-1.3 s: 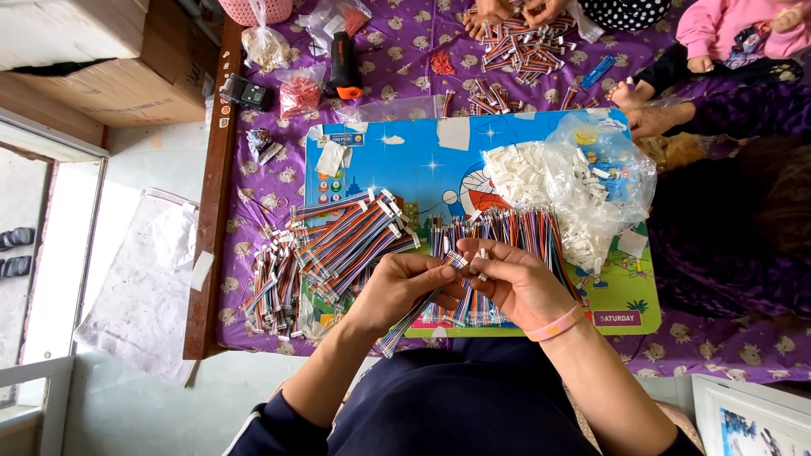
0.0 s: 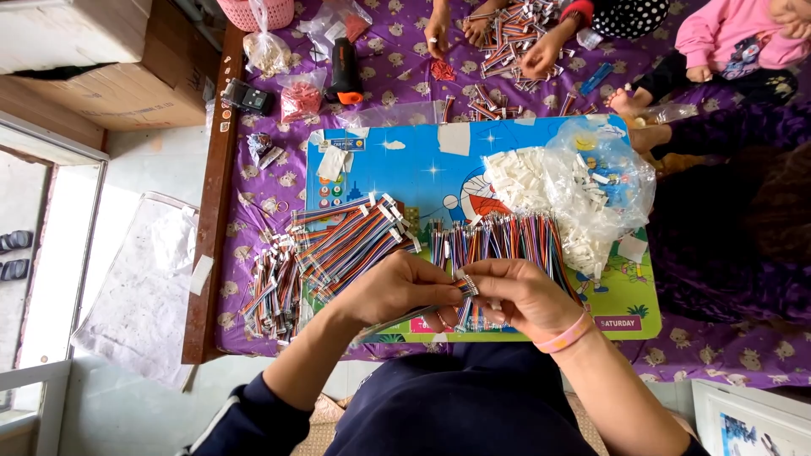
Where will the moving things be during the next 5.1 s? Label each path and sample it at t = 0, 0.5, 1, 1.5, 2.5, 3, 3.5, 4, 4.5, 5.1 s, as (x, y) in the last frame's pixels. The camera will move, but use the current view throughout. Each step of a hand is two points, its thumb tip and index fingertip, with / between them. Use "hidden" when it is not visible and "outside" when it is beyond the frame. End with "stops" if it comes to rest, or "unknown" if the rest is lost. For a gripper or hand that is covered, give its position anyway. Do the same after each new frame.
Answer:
multicolored ribbon cable: (409, 315) (403, 309) (398, 310) (397, 311) (399, 317) (395, 317) (411, 315) (409, 299) (405, 288) (386, 269)
small white connector housing: (470, 284) (470, 285) (467, 289) (462, 288) (459, 285) (453, 292) (452, 292) (457, 282) (448, 276) (411, 274)
left hand: (461, 296)/(461, 308) (457, 299)/(458, 305) (453, 303)/(456, 308) (451, 301)/(451, 309) (457, 301)/(453, 308) (440, 303)/(441, 319) (445, 299)/(444, 318) (440, 292)/(432, 304) (434, 282)/(432, 301) (462, 301)/(443, 314)
right hand: (473, 283)/(460, 278) (483, 286)/(472, 280) (476, 291)/(463, 283) (471, 289)/(462, 284) (460, 286)/(458, 284) (451, 294)/(451, 291) (452, 295)/(451, 290) (459, 286)/(458, 280) (462, 284)/(455, 280) (508, 257)/(496, 265)

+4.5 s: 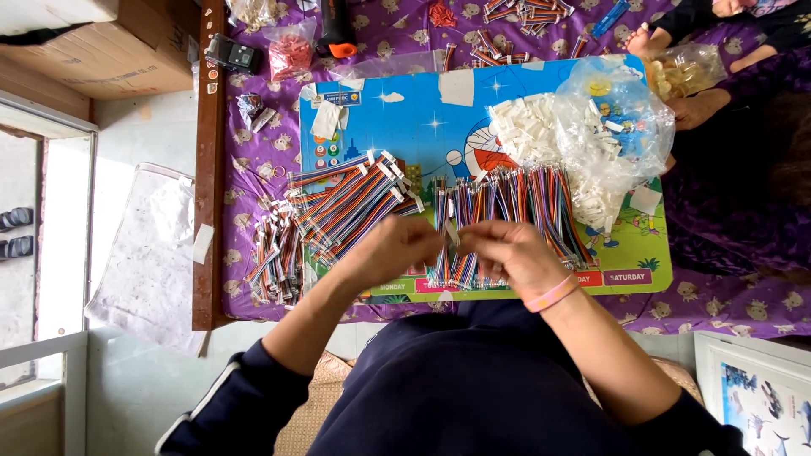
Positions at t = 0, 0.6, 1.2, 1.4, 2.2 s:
multicolored ribbon cable: (408, 247) (388, 229) (388, 229) hidden hidden
small white connector housing: (452, 233) (415, 234) (415, 234) hidden hidden
multicolored ribbon cable: hidden hidden (449, 207) (444, 234) (450, 283)
left hand: (438, 239)/(436, 259) (468, 260)/(448, 273) (468, 250)/(471, 260) (454, 219)/(461, 234) (485, 246)/(485, 258)
right hand: (467, 240)/(460, 236) (515, 211)/(503, 221) (465, 272)/(464, 282) (450, 285)/(458, 301) (474, 223)/(473, 239)

